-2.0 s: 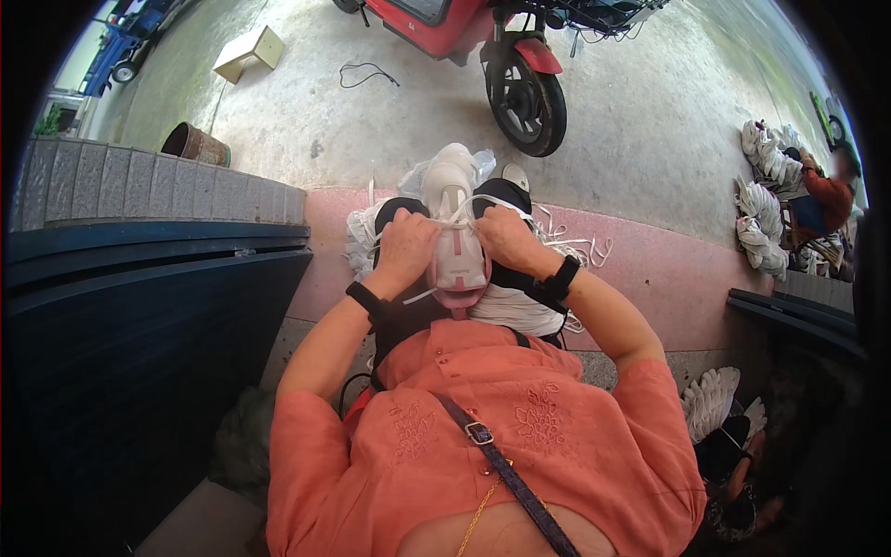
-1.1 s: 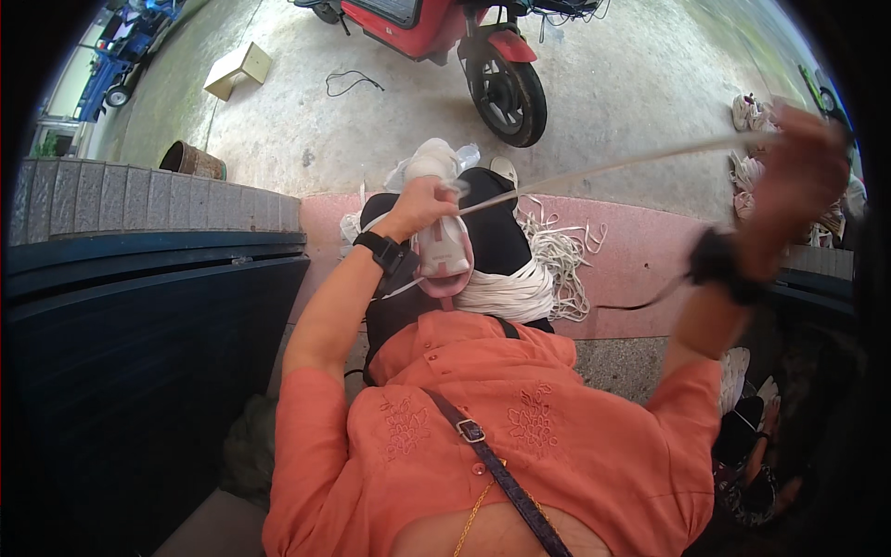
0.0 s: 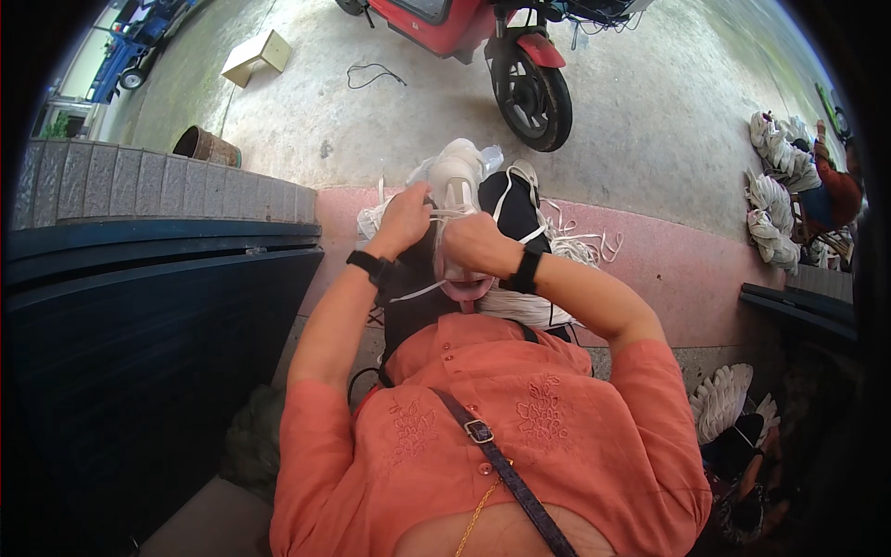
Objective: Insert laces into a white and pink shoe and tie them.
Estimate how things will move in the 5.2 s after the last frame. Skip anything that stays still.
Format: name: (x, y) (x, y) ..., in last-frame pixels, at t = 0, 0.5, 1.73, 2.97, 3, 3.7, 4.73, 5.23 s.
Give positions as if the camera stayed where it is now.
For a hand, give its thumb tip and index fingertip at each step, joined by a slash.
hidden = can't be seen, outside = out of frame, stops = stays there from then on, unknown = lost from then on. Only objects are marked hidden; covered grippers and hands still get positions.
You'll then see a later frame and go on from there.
white and pink shoe: (459, 212) (464, 225) (466, 219) (463, 222) (463, 222) (458, 217) (462, 230) (464, 227)
white shoelace: (448, 213) (489, 222) (464, 217) (462, 219) (463, 219) (446, 220) (485, 223) (507, 231)
left hand: (428, 208)/(426, 190) (472, 207)/(479, 193) (434, 234)/(433, 232) (435, 238)/(436, 231) (433, 235)/(435, 228) (427, 232)/(428, 231) (467, 227)/(460, 225) (473, 204)/(467, 202)

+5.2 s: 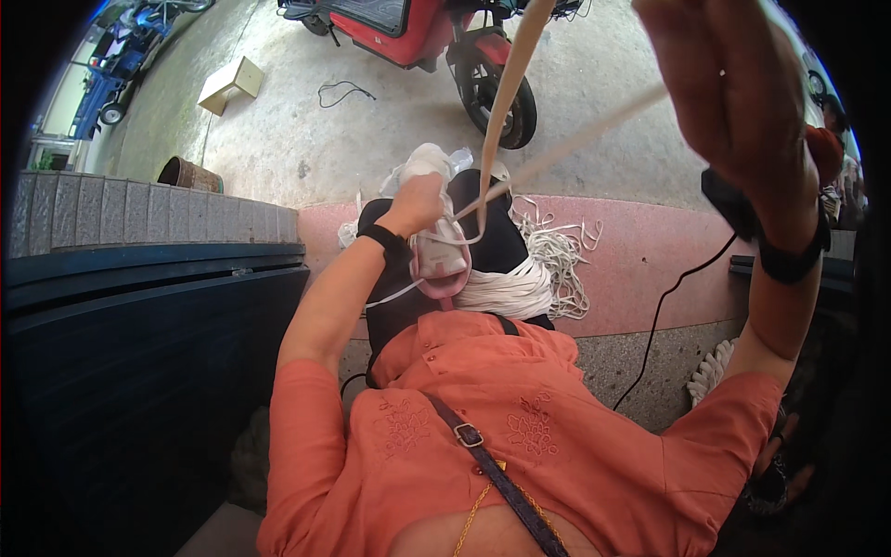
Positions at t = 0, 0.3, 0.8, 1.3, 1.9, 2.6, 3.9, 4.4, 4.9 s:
white shoelace: (465, 213) (464, 210) (431, 216) (434, 221) (432, 221) (431, 219) (451, 215) stops
left hand: (443, 200)/(437, 199) (467, 222)/(466, 224) (142, 238)/(146, 246) (406, 229)/(409, 245) (400, 242)/(400, 242) (417, 245)/(410, 241) (435, 214)/(435, 201) (444, 226)/(448, 218) (442, 211)/(434, 218)

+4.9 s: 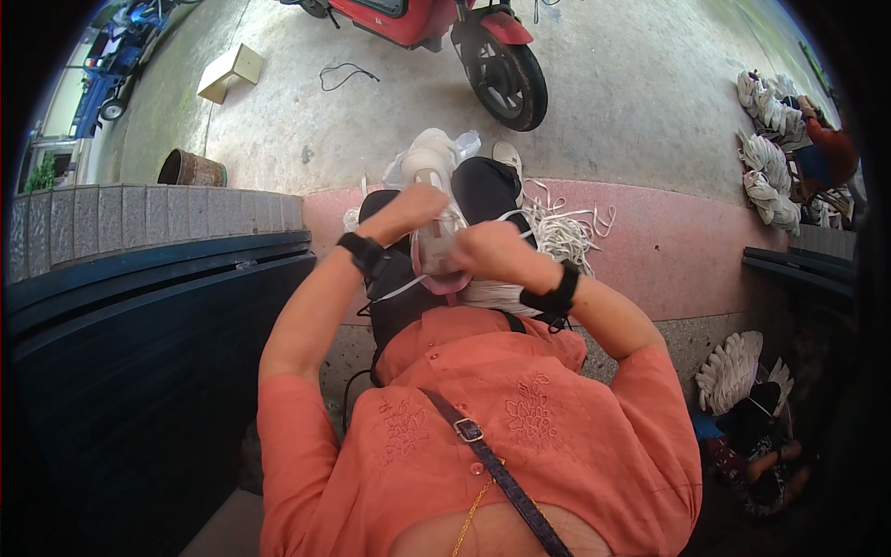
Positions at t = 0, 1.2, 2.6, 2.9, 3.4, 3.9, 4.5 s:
white shoelace: (454, 217) (434, 218) (428, 215) (431, 217) (431, 218) (418, 218) (428, 217)
left hand: (445, 206)/(437, 213) (386, 233)/(384, 225) (394, 230)/(402, 232) (418, 235)/(418, 231) (432, 240)/(428, 229) (407, 227)/(412, 233) (417, 237)/(417, 237)
right hand: (460, 258)/(472, 257) (528, 181)/(528, 197) (454, 234)/(455, 233) (452, 233)/(444, 235) (445, 233)/(438, 221) (424, 225)/(429, 223) (434, 201)/(423, 191)

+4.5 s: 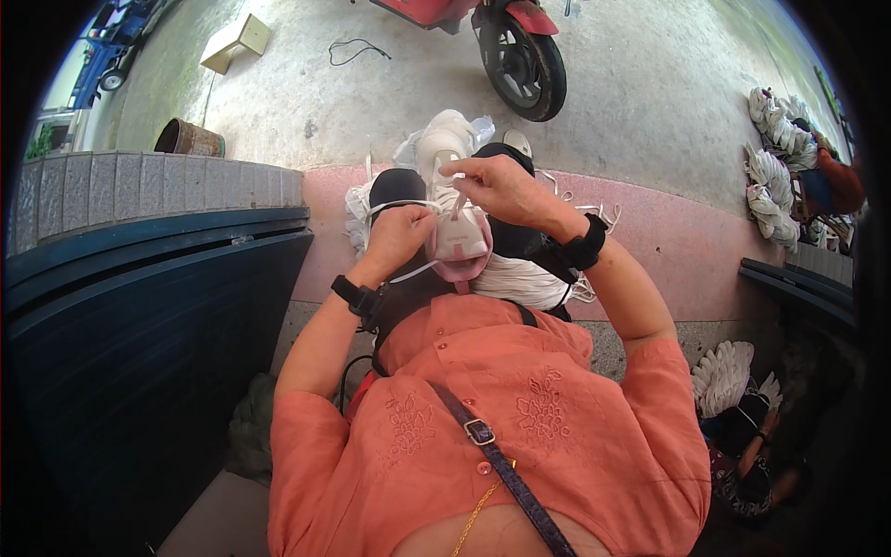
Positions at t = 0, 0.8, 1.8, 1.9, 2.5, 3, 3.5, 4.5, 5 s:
white shoelace: (447, 201) (445, 203) (441, 193) (441, 192) (453, 192) (450, 189) (457, 210) (444, 205) (466, 198)
left hand: (432, 220)/(430, 220) (436, 215)/(437, 228) (449, 215)/(443, 214) (448, 214)/(443, 210) (450, 204)/(444, 217) (450, 207)/(452, 214) (266, 203)/(278, 205) (430, 209)/(429, 213) (461, 212)/(460, 211)
right hand: (458, 184)/(446, 172) (451, 192)/(432, 177) (446, 191)/(423, 175) (450, 189)/(427, 174) (472, 209)/(476, 200) (469, 221)/(471, 213) (709, 226)/(709, 225) (471, 214)/(457, 207) (482, 207)/(475, 190)

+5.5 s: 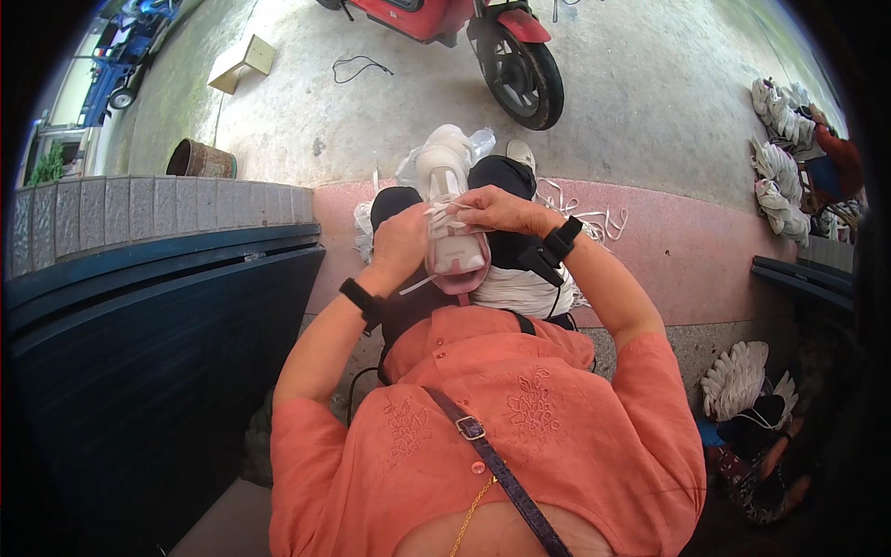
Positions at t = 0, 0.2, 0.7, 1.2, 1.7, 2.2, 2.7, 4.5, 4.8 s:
left hand: (430, 219)/(430, 214) (422, 234)/(417, 239) (348, 252)/(346, 242) (415, 234)/(421, 235) (412, 258)/(412, 254) (420, 243)/(417, 245) (422, 236)/(416, 237) (408, 234)/(407, 233) (395, 239)/(392, 229)
right hand: (455, 221)/(445, 218) (460, 226)/(450, 216) (479, 224)/(485, 221) (496, 244)/(490, 240) (486, 228)/(482, 226) (480, 228)/(482, 224) (479, 230)/(487, 229) (441, 254)/(448, 249) (428, 269)/(435, 267)

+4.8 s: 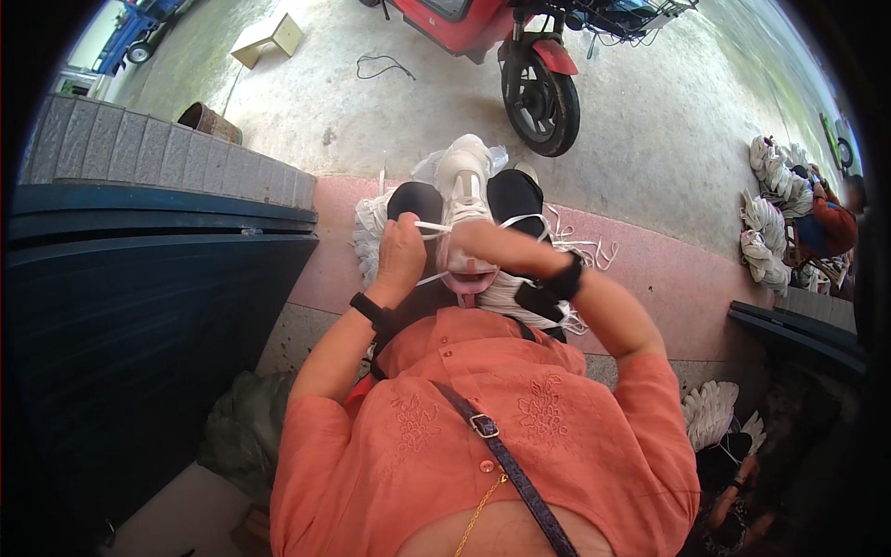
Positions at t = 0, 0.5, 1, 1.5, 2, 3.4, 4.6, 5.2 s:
white shoelace: (459, 216) (521, 227) (477, 226) (476, 221) (470, 221) (478, 220) (498, 230) (474, 224)
left hand: (415, 230)/(414, 220) (505, 248)/(512, 244) (300, 170)/(311, 173) (433, 244)/(432, 240) (433, 242)/(430, 242) (468, 229)/(461, 225) (478, 213)/(491, 199) (430, 239)/(426, 250)
right hand: (453, 259)/(458, 259) (783, 134)/(755, 157) (531, 243)/(525, 242) (509, 239)/(508, 238) (502, 236)/(506, 234) (506, 249)/(494, 239) (536, 282)/(550, 287) (648, 179)/(628, 168)

